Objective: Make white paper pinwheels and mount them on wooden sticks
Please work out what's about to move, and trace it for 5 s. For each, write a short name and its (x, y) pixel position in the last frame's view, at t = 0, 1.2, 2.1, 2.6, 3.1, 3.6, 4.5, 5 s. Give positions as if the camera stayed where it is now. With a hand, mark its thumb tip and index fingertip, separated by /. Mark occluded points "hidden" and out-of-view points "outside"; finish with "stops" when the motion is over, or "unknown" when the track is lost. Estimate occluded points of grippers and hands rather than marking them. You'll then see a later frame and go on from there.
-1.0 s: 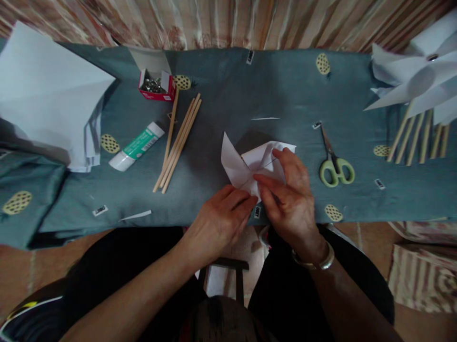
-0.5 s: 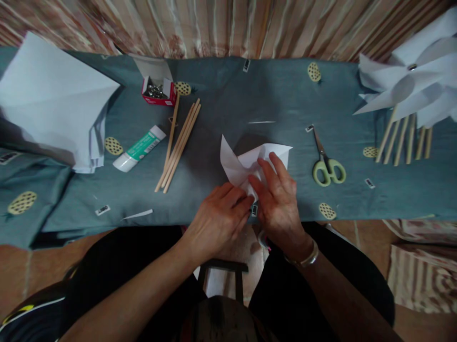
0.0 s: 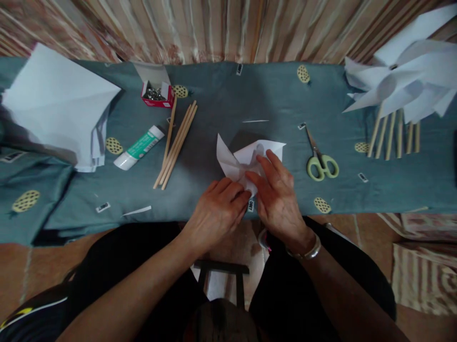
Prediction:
white paper pinwheel: (247, 170) (240, 168) (240, 172) (237, 170) stops
left hand: (248, 203)/(249, 197) (248, 205)/(248, 201) (238, 203)/(239, 201) (240, 207)/(238, 208) (239, 210)/(237, 209) (238, 208)/(243, 199) (240, 210)/(243, 203) (227, 198)/(231, 197)
right hand: (259, 187)/(244, 173) (280, 179)/(278, 166) (271, 198)/(264, 183) (258, 181)/(253, 182) (248, 179)/(243, 178) (246, 178)/(243, 176) (246, 179)/(237, 176) (248, 188)/(236, 180)

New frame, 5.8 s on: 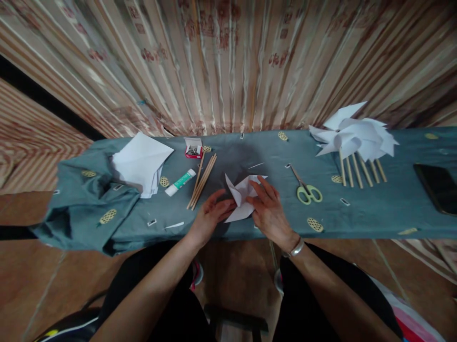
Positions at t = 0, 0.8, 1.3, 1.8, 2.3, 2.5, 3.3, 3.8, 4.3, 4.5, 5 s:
white paper pinwheel: (243, 197) (248, 200) (249, 197) (251, 200) (253, 204) (254, 199) (251, 194) (238, 191) (158, 161) (129, 160) (109, 162)
left hand: (233, 202)/(228, 191) (250, 202)/(251, 195) (254, 207)/(252, 194) (257, 210)/(250, 200) (256, 208)/(251, 200) (256, 205)/(250, 196) (252, 199)/(248, 192) (241, 199)/(237, 191) (162, 166)/(160, 163) (132, 165)/(128, 162) (114, 169)/(109, 163)
right hand: (255, 205)/(245, 202) (263, 212)/(251, 203) (255, 227)/(252, 202) (260, 232)/(252, 209) (267, 228)/(258, 210) (279, 212)/(282, 186) (252, 204)/(266, 178) (239, 196)/(257, 173) (232, 177)/(231, 176) (204, 164)/(200, 165) (191, 152)/(192, 153)

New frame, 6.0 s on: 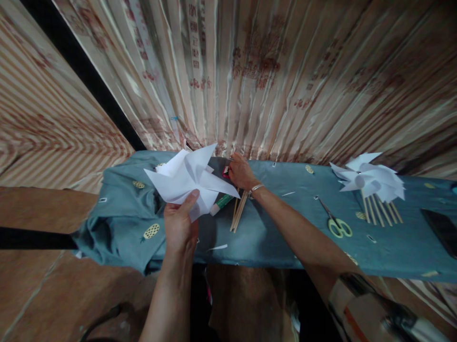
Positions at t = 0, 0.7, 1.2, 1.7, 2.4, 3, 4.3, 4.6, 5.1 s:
white paper pinwheel: (196, 183) (207, 184) (258, 196) (285, 204) (274, 200) (287, 202) (309, 211) stops
metal thumbtack: hidden (254, 174) hidden hidden hidden hidden (310, 215) stops
left hand: (201, 189)/(190, 182) (215, 190)/(204, 185) (262, 199)/(251, 194) (287, 209)/(278, 204) (277, 203)/(270, 200) (288, 206)/(280, 199) (315, 217)/(308, 210) stops
right hand: (230, 169)/(228, 171) (254, 179)/(251, 183) (296, 220)/(292, 222) (299, 225)/(292, 223) (294, 224)/(287, 223) (313, 222)/(306, 220) (316, 220)/(313, 220) stops

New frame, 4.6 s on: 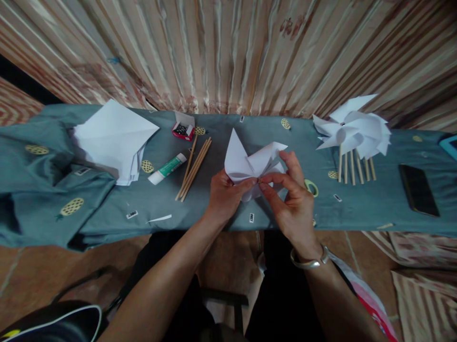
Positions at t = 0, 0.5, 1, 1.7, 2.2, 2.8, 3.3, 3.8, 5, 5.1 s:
white paper pinwheel: (256, 174) (255, 174) (255, 175) (253, 176) (256, 177) (258, 180) (259, 182) stops
metal thumbtack: (258, 180) (258, 180) (257, 181) (257, 183) (257, 182) (259, 185) (260, 186) stops
left hand: (260, 181)/(254, 173) (259, 181)/(254, 173) (258, 181)/(254, 173) (259, 183)/(253, 177) (261, 182)/(254, 179) (261, 184)/(255, 179) (261, 187)/(255, 179) (260, 188)/(255, 181) (262, 189)/(254, 186) (262, 190)/(254, 187)
right hand: (263, 184)/(261, 184) (264, 184)/(260, 185) (263, 185)/(260, 185) (260, 185)/(260, 186) (259, 185)/(279, 161) (260, 188)/(266, 179) (262, 189)/(263, 187) (262, 190)/(262, 186) (263, 191)/(262, 189) (263, 192)/(262, 190)

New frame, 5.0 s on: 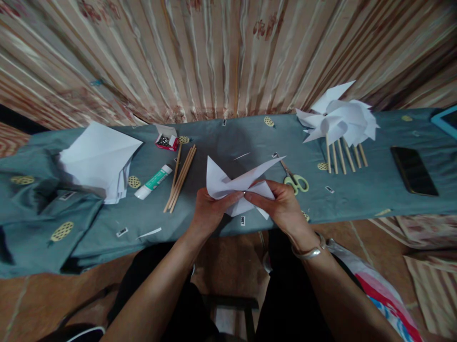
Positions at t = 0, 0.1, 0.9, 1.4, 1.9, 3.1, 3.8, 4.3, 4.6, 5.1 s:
white paper pinwheel: (243, 189) (243, 189) (244, 190) (244, 191) (243, 191) (242, 191) (240, 193) (240, 194) (238, 196) (236, 200)
metal thumbtack: (244, 193) (245, 193) (245, 194) (245, 195) (244, 194) (243, 194) (241, 196) (241, 198) (240, 201) (239, 205)
left hand: (244, 193)/(238, 191) (244, 194)/(238, 191) (245, 195)/(238, 191) (244, 195)/(239, 193) (242, 195)/(239, 192) (242, 196)/(240, 191) (241, 197)/(237, 194) (242, 199)/(238, 194) (241, 202)/(238, 197) (240, 205)/(235, 203)
right hand: (244, 196)/(245, 193) (245, 196)/(245, 193) (245, 196)/(244, 194) (245, 197)/(245, 195) (244, 197)/(244, 196) (244, 196)/(244, 196) (242, 199)/(242, 196) (242, 201)/(242, 199) (241, 203)/(241, 201) (239, 205)/(239, 204)

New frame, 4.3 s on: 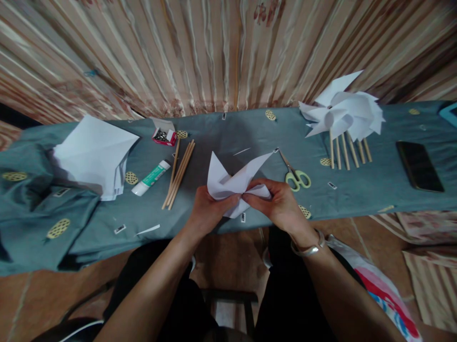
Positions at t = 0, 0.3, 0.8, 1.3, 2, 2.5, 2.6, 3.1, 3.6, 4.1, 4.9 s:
white paper pinwheel: (240, 190) (238, 192) (237, 197) (237, 194) (238, 193) (240, 197) (241, 196) (246, 197) (260, 192) (268, 201) (268, 215)
wooden stick: (174, 166) (174, 166) (174, 166) (174, 166) (174, 166) (174, 166) (174, 166) (174, 166) (174, 166) (173, 158) (190, 155)
left hand: (242, 196)/(238, 190) (242, 198)/(238, 193) (240, 202)/(235, 199) (239, 202)/(236, 197) (239, 198)/(236, 192) (243, 201)/(238, 195) (242, 200)/(238, 194) (249, 201)/(243, 193) (244, 200)/(243, 188) (177, 161)/(182, 156) (196, 156)/(199, 149)
right hand: (242, 197)/(242, 195) (241, 199)/(241, 197) (239, 201)/(240, 200) (238, 200)/(240, 198) (241, 201)/(241, 199) (243, 204)/(246, 205) (244, 204)/(247, 206) (249, 202)/(250, 201) (263, 197)/(264, 196) (275, 208)/(274, 209) (278, 219)/(277, 221)

